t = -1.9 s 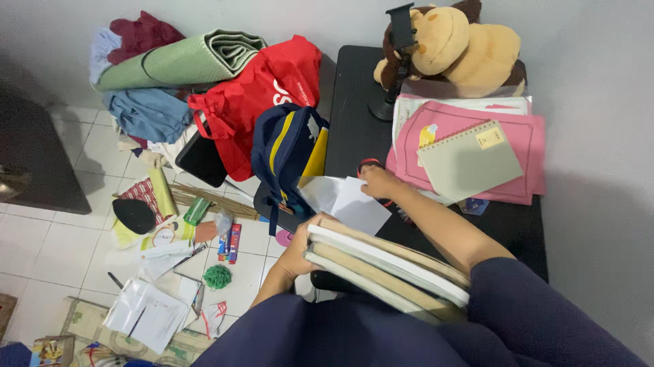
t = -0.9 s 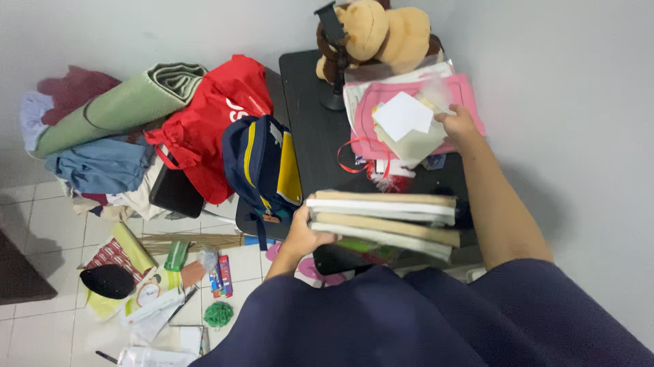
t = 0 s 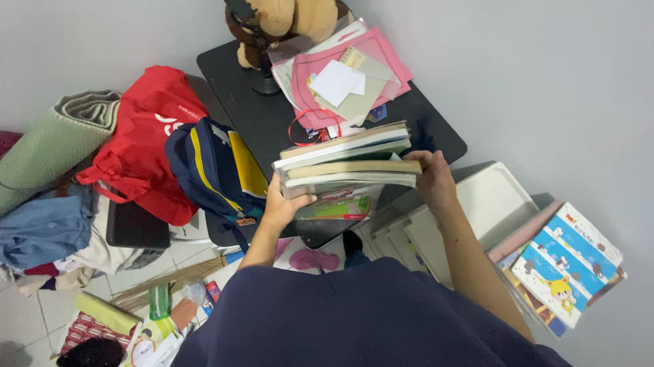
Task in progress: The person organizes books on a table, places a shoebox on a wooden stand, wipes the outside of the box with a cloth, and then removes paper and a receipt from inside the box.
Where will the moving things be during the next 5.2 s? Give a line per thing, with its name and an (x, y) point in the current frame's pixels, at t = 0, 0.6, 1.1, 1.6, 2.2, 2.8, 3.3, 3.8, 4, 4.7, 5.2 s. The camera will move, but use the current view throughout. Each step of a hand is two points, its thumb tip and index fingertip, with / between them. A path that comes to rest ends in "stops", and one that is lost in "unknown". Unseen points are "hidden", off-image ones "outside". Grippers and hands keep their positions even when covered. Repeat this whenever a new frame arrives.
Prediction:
stack of textbooks with green Matematika cover: (347, 175) (347, 178) (343, 179) (346, 183) (347, 183) (337, 181) (347, 172) (330, 170) (331, 166) (326, 182) (333, 181)
left hand: (314, 198)/(298, 165) (313, 206)/(297, 168) (313, 206)/(300, 176) (316, 207)/(304, 177) (316, 209)/(304, 179) (326, 212)/(300, 188) (333, 196)/(295, 170) (319, 190)/(299, 172) (322, 187)/(302, 169) (316, 161)/(300, 163) (322, 148)/(294, 129)
right hand: (440, 153)/(408, 160) (409, 172)/(402, 164) (396, 159)/(398, 161) (406, 161)/(411, 156) (388, 193)/(416, 137) (378, 187)/(374, 161) (370, 179)/(366, 155) (362, 179)/(366, 157) (362, 176)/(362, 159) (351, 155)/(355, 156) (400, 150)/(402, 151)

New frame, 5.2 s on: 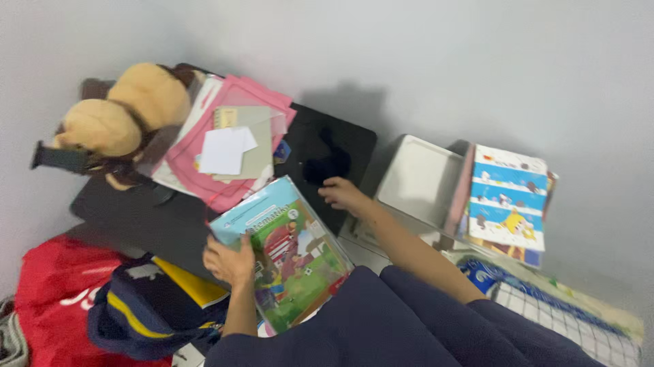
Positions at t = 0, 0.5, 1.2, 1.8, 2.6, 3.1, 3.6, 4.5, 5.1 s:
stack of textbooks with green Matematika cover: (283, 255) (276, 233) (276, 233) (276, 233) (276, 233) (276, 233) (276, 233) hidden hidden
stack of notebooks with blue cartoon cover: (507, 204) (508, 189) (513, 176) (492, 169) (306, 256) (288, 288) (280, 279) hidden hidden
left hand: (250, 237)/(212, 237) (426, 180)/(416, 184) (488, 183)/(460, 151) (461, 176)/(434, 160) (294, 262)/(275, 266) (274, 308)/(250, 316) outside outside outside
right hand: (320, 190)/(324, 183) (545, 183)/(535, 188) (517, 195)/(510, 201) (494, 187)/(488, 186) (323, 239)/(323, 237) (294, 280)/(277, 246) outside outside outside

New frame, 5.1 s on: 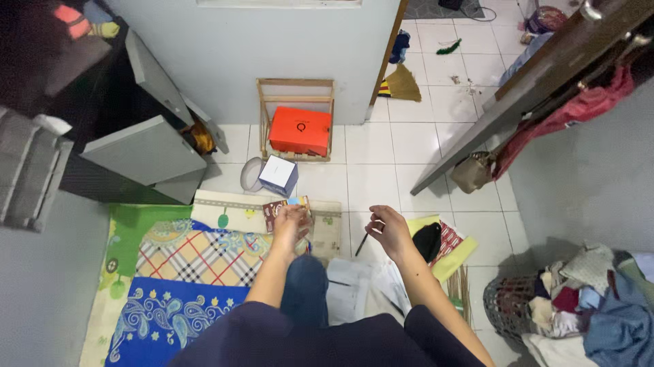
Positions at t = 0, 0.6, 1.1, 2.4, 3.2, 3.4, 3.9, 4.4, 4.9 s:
orange shoebox: (300, 131) (300, 131) (300, 131) (241, 110) (252, 122) (254, 122) (248, 130) (231, 132) (236, 191)
wooden stand: (296, 106) (296, 106) (296, 106) (296, 106) (235, 68) (237, 70) (236, 68) (217, 50) (215, 117)
left hand: (301, 213)/(300, 210) (283, 155)/(282, 155) (255, 132)/(253, 134) (241, 111)/(228, 125) (241, 118)/(234, 136) (244, 120)/(234, 137) (237, 129)/(227, 147) (224, 139)/(210, 158) (265, 200)/(259, 238)
right hand: (378, 211)/(373, 210) (361, 140)/(356, 142) (296, 101)/(294, 101) (273, 95)/(274, 101) (253, 71)/(251, 60) (250, 71)/(254, 67) (253, 74)/(254, 74) (229, 72)/(243, 79) (204, 130)/(218, 126)

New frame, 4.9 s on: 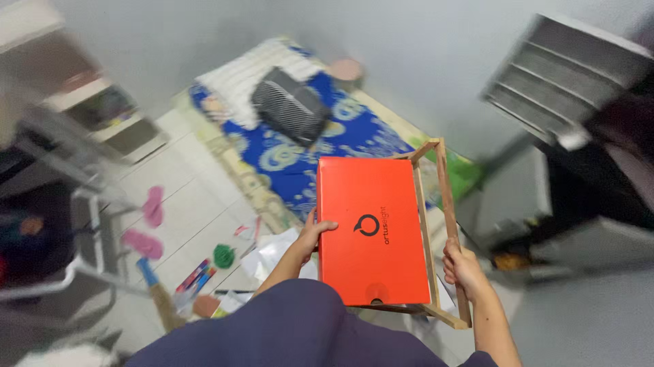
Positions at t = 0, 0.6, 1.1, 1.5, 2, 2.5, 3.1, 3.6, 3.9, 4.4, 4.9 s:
orange shoebox: (372, 230) (213, 229) (125, 175) (119, 145) (72, 141) (39, 133) (67, 124) (57, 171) (60, 190) (86, 204) (75, 194)
wooden stand: (437, 234) (258, 193) (159, 123) (143, 102) (93, 90) (79, 85) (94, 84) (79, 134) (78, 144) (91, 163) (119, 164)
left hand: (333, 226)/(316, 209) (158, 244)/(149, 233) (70, 202)/(68, 201) (76, 161)/(64, 175) (41, 157)/(33, 177) (3, 146)/(8, 161) (36, 132)/(32, 147) (45, 184)/(43, 204) (55, 205)/(53, 221) (89, 215)/(88, 230) (73, 203)/(72, 220)
right hand: (448, 240)/(447, 259) (262, 197)/(270, 216) (152, 116)/(166, 132) (132, 87)/(145, 97) (93, 63)/(107, 75) (87, 67)/(96, 76) (98, 73)/(105, 79) (84, 113)/(95, 119) (66, 123)/(71, 121) (73, 141)/(75, 141) (111, 141)/(100, 136)

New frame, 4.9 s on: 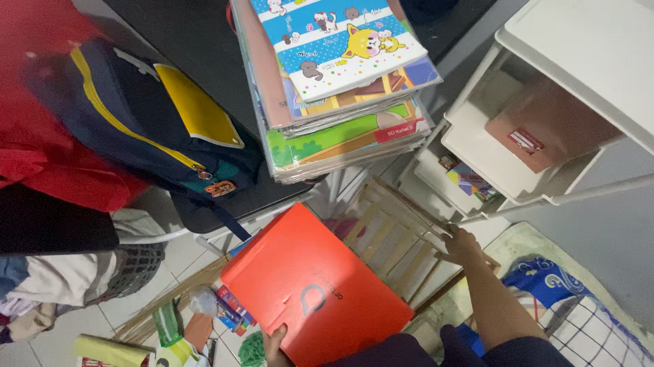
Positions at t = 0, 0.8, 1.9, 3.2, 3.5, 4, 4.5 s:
orange shoebox: (315, 291) (194, 353) (110, 60) (92, 41) (145, 60) (200, 52) (195, 46)
wooden stand: (401, 250) (401, 258) (406, 217) (389, 228) stops
left hand: (284, 329)/(270, 301) outside outside/(22, 96) outside outside/(29, 86) (36, 83)/(93, 66) (30, 75)/(108, 65)
right hand: (437, 255)/(442, 231) (428, 272)/(418, 260) (382, 156)/(372, 152) (343, 100)/(344, 108) (408, 0)/outside outside outside

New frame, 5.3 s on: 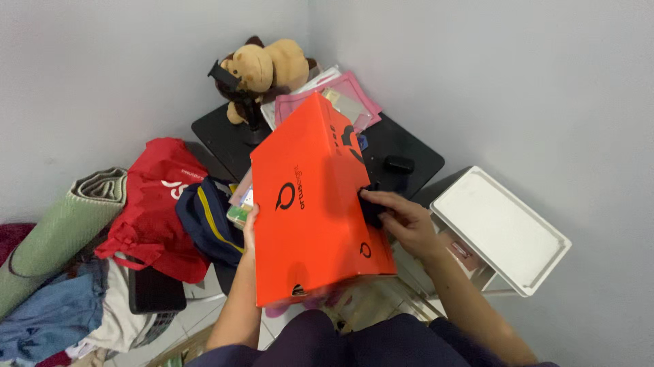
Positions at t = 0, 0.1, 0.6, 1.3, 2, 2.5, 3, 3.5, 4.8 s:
orange shoebox: (317, 202) (319, 204) (331, 211) (359, 218) (385, 201) (402, 216) (395, 206) (388, 223) (391, 188)
dark navy cloth: (372, 206) (372, 208) (374, 148) (424, 176) (462, 237) (503, 188) (479, 177) (467, 260) (534, 256)
left hand: (256, 206)/(277, 197) (257, 207)/(282, 199) (264, 208)/(284, 202) (297, 203)/(316, 206) (329, 192)/(343, 190) (344, 200)/(358, 205) (336, 190)/(346, 193) (332, 192)/(347, 194) (332, 180)/(338, 166)
right hand: (383, 216)/(365, 197) (379, 219)/(372, 195) (376, 124)/(377, 117) (426, 179)/(419, 156) (461, 249)/(456, 222) (498, 189)/(498, 170) (476, 179)/(467, 160) (471, 269)/(459, 236) (557, 242)/(552, 225)

